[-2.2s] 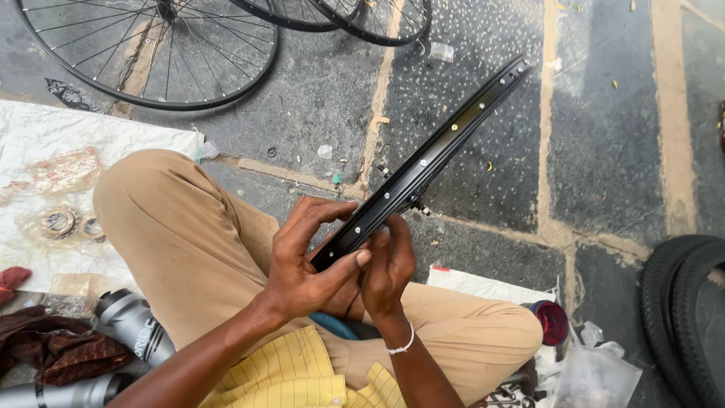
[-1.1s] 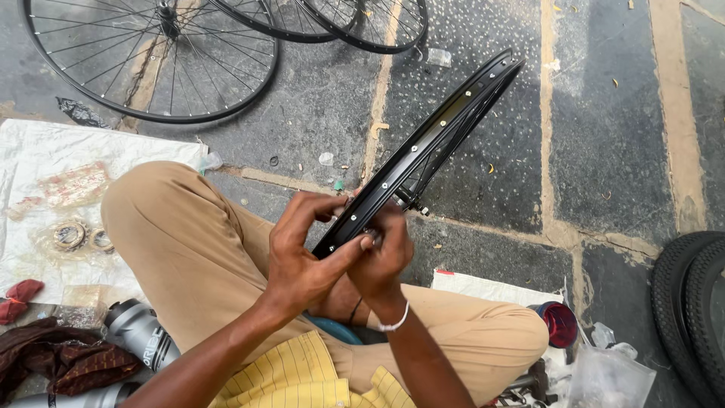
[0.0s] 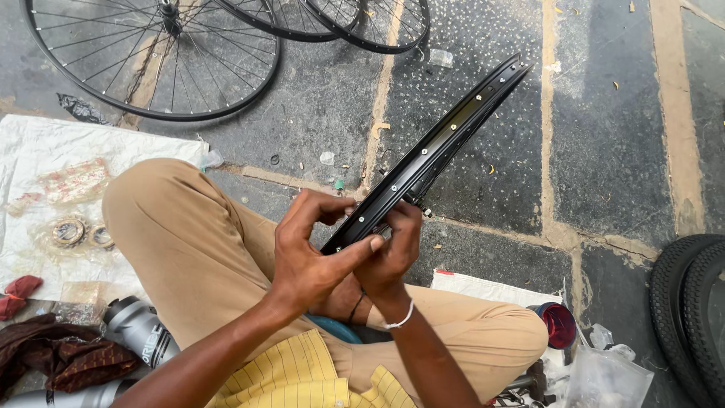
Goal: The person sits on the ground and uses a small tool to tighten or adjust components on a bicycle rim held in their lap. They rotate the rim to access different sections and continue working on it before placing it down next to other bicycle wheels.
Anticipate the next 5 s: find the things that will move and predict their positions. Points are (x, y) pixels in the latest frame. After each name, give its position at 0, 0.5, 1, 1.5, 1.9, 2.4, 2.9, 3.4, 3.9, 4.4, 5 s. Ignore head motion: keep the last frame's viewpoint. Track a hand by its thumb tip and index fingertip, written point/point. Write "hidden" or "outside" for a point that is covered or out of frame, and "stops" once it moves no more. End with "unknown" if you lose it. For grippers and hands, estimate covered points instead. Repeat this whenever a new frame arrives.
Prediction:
small metal spoke wrench: hidden hidden hidden hidden hidden hidden hidden hidden hidden (364, 283) (381, 232)
left hand: (371, 239)/(348, 201) (372, 249)/(354, 212) (375, 255)/(365, 210) (373, 259)/(360, 208) (391, 228)/(376, 193) (369, 253)/(351, 225) (374, 253)/(368, 223) (373, 253)/(369, 209) (380, 255)/(376, 210) (376, 250)/(354, 211) (370, 252)/(352, 210)
right hand: (360, 222)/(379, 213) (356, 222)/(384, 215) (372, 240)/(374, 209) (360, 253)/(379, 231) (383, 248)/(392, 224) (373, 259)/(361, 218) (369, 238)/(388, 210) (370, 231)/(381, 212) (361, 248)/(390, 225) (362, 224)/(370, 199) (381, 232)/(376, 208)

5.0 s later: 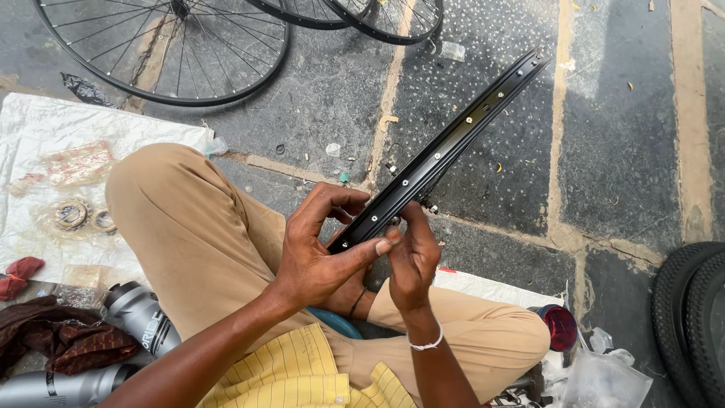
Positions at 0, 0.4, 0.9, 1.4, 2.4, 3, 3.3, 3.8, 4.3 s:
black spoked bicycle wheel: (433, 160) (441, 146) (434, 160) (428, 160) (428, 170) (432, 161) (437, 171) stops
small metal spoke wrench: (393, 223) (389, 225) (385, 227) (380, 229) hidden hidden (377, 277) hidden hidden
left hand: (382, 244)/(365, 200) (403, 215)/(389, 168) (375, 247)/(357, 213) (368, 242)/(342, 213) (379, 257)/(367, 214) (371, 246)/(364, 197) (383, 253)/(365, 221) (377, 259)/(378, 203) (387, 253)/(360, 221)
right hand: (393, 224)/(388, 198) (382, 221)/(387, 207) (368, 253)/(368, 198) (371, 234)/(369, 205) (381, 248)/(378, 212) (367, 231)/(375, 214) (386, 238)/(369, 216) (347, 255)/(378, 232) (377, 223)/(372, 196)

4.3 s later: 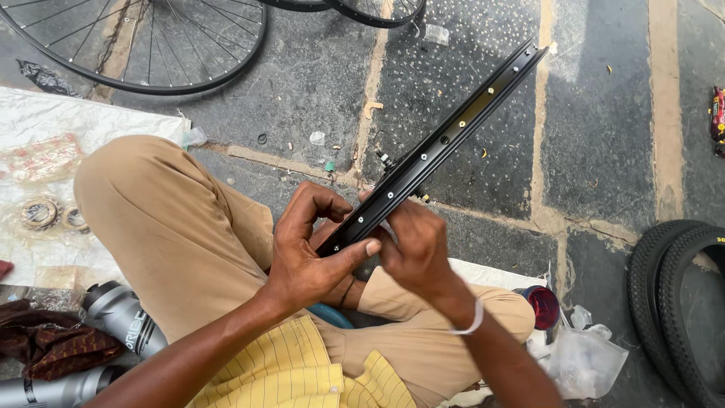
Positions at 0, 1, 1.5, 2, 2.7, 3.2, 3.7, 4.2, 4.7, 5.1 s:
black spoked bicycle wheel: (424, 158) (419, 154) (430, 148) (429, 160) (435, 160) (412, 156) (411, 149) (424, 152) (415, 150) (421, 152)
small metal spoke wrench: hidden hidden hidden hidden hidden (379, 216) hidden hidden hidden (356, 266)
left hand: (376, 245)/(348, 213) (370, 245)/(354, 207) (364, 239)/(344, 187) (358, 232)/(344, 202) (381, 242)/(374, 188) (368, 234)/(346, 195) (365, 236)/(344, 215) (373, 246)/(365, 208) (367, 231)/(354, 189) (375, 237)/(355, 196)
right hand: (365, 214)/(359, 187) (352, 231)/(368, 215) (360, 229)/(361, 197) (348, 214)/(350, 195) (367, 235)/(381, 210) (377, 227)/(383, 196) (360, 230)/(356, 190) (346, 236)/(377, 212) (348, 230)/(373, 215) (365, 204)/(385, 181)

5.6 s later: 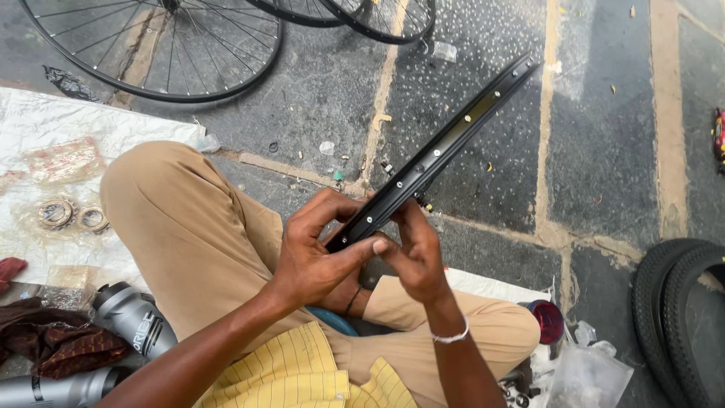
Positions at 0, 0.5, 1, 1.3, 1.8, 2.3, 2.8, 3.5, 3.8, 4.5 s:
black spoked bicycle wheel: (428, 162) (439, 180) (438, 181) (428, 176) (435, 175) (438, 171) (443, 166) (444, 150) (433, 157) (449, 154)
small metal spoke wrench: (369, 253) (371, 229) (374, 205) (350, 201) (365, 209) (380, 216) (396, 224) (394, 208) hidden hidden
left hand: (381, 246)/(369, 210) (378, 243)/(362, 199) (356, 227)/(346, 197) (355, 222)/(340, 197) (379, 230)/(373, 193) (388, 239)/(383, 186) (388, 234)/(367, 187) (389, 224)/(376, 185) (388, 237)/(372, 209) (421, 216)/(411, 176)
right hand: (372, 241)/(376, 202) (375, 228)/(377, 213) (366, 224)/(375, 193) (343, 223)/(340, 191) (373, 222)/(394, 197) (379, 222)/(388, 200) (366, 212)/(390, 202) (392, 212)/(404, 184) (391, 231)/(379, 192) (413, 214)/(418, 200)

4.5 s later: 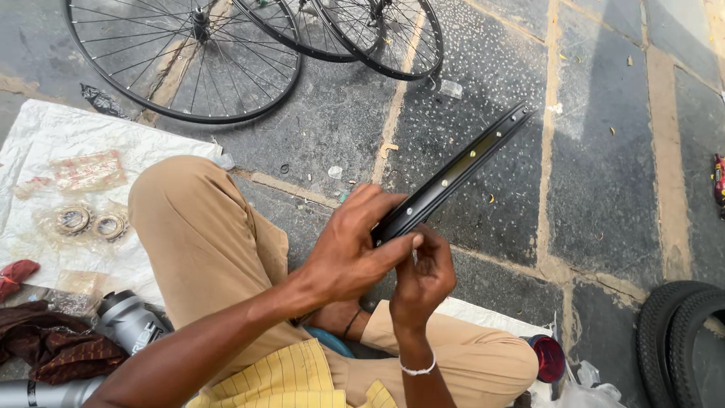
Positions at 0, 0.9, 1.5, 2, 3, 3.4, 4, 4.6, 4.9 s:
black spoked bicycle wheel: (444, 184) (435, 196) (428, 193) (430, 189) (430, 193) (435, 194) (450, 188) (428, 192) (427, 194)
left hand: (417, 242)/(408, 203) (382, 280)/(372, 229) (380, 265)/(367, 237) (376, 271)/(365, 234) (376, 274)/(362, 234) (378, 270)/(357, 223) (418, 243)/(405, 212) (370, 275)/(358, 233) (370, 279)/(366, 238)
right hand: (409, 240)/(415, 227) (350, 267)/(388, 250) (388, 257)/(396, 236) (371, 252)/(379, 216) (370, 269)/(371, 221) (356, 244)/(383, 238) (380, 254)/(399, 240) (381, 266)/(379, 233) (375, 258)/(383, 236)

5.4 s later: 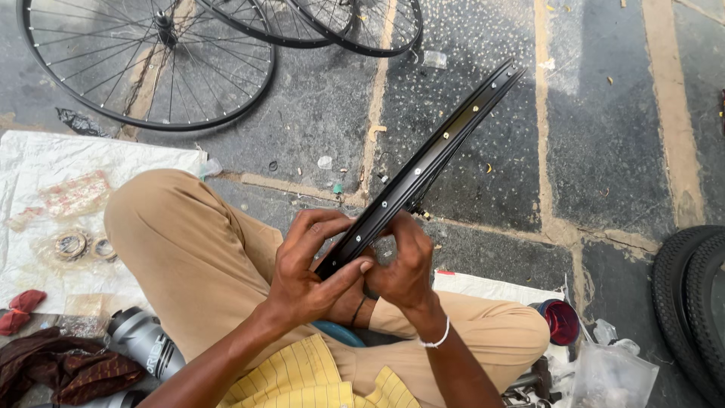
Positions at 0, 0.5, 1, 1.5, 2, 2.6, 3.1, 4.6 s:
small metal spoke wrench: hidden (383, 243) (379, 262) (375, 282) hidden hidden hidden hidden
left hand: (367, 263)/(353, 217) (373, 263)/(353, 226) (364, 251)/(338, 217) (374, 264)/(358, 225) (368, 254)/(346, 210) (367, 255)/(344, 209) (375, 263)/(350, 222) (374, 274)/(368, 228)
right hand: (360, 240)/(373, 225) (368, 240)/(372, 217) (348, 240)/(368, 222) (374, 245)/(371, 217) (363, 242)/(377, 216) (380, 226)/(364, 220) (352, 232)/(372, 210) (354, 267)/(381, 242)

